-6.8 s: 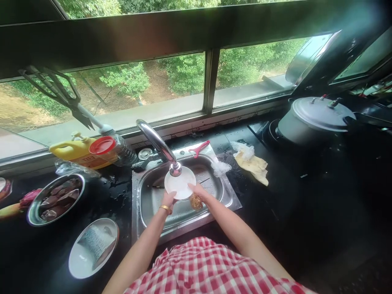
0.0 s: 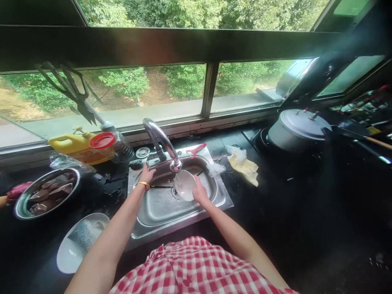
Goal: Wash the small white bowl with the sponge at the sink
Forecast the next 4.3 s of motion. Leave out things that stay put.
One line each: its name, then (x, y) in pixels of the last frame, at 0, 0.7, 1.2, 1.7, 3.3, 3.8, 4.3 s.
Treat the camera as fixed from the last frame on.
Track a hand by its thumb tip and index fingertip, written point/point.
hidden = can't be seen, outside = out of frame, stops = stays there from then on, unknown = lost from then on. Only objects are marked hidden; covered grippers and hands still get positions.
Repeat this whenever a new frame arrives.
small white bowl: (185, 185) (188, 202) (152, 194) (118, 187) (115, 185) stops
white dish with a piece of fish: (82, 242) (82, 242) (82, 242) (82, 242) (152, 203) hidden hidden
left hand: (156, 169)/(147, 162) (176, 217)/(178, 211) (81, 287)/(94, 277) outside (142, 207)/(138, 197) unknown
right hand: (194, 190)/(192, 177) (194, 221)/(194, 212) unknown

